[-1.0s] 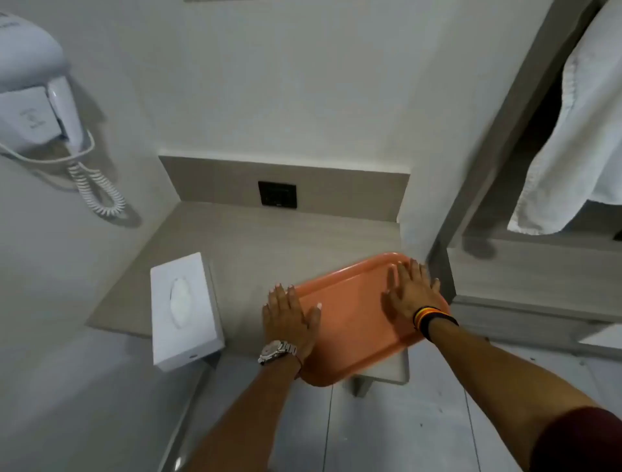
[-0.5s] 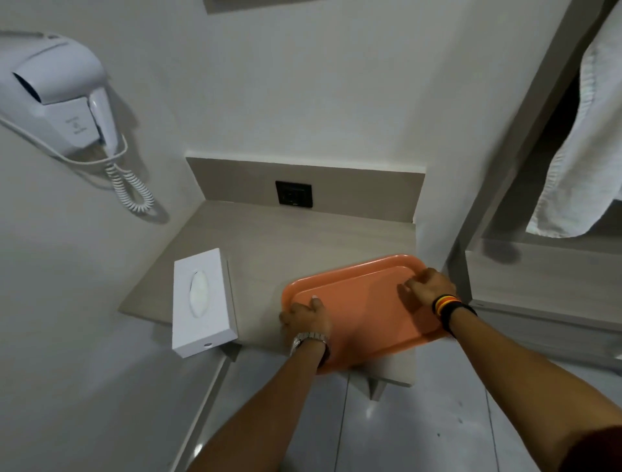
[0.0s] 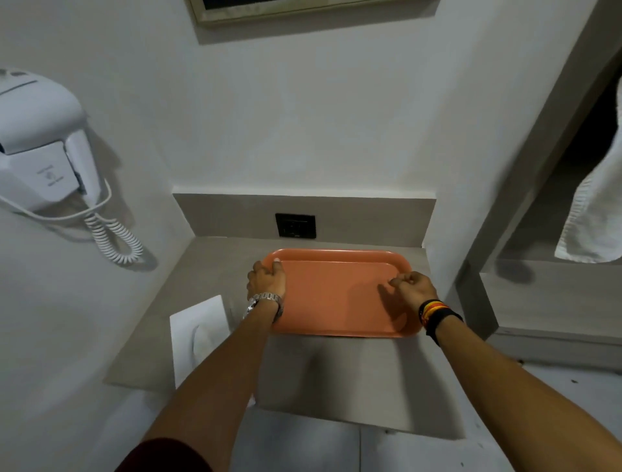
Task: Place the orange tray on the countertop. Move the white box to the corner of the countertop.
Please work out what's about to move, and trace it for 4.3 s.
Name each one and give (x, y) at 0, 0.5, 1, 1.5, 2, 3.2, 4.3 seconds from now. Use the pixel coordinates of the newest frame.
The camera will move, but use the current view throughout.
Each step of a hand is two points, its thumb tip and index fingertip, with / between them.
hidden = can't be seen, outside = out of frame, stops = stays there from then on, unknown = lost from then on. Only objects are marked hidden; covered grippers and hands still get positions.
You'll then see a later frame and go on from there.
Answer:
orange plastic tray: (339, 292) (321, 284) (319, 284) (320, 271) stops
white tissue box: (204, 346) (204, 346) (204, 346) (204, 346) (210, 362) (193, 273) (185, 265)
left hand: (274, 260)/(260, 265) (262, 261)/(256, 258) (285, 338)/(272, 314) (282, 319)/(273, 296) (217, 326)/(198, 305) (161, 272)/(169, 281) (204, 320)/(193, 292)
right hand: (391, 279)/(395, 282) (366, 275)/(375, 276) (337, 351)/(353, 320) (336, 332)/(352, 304) (269, 325)/(277, 295) (199, 282)/(205, 266) (230, 353)/(241, 325)

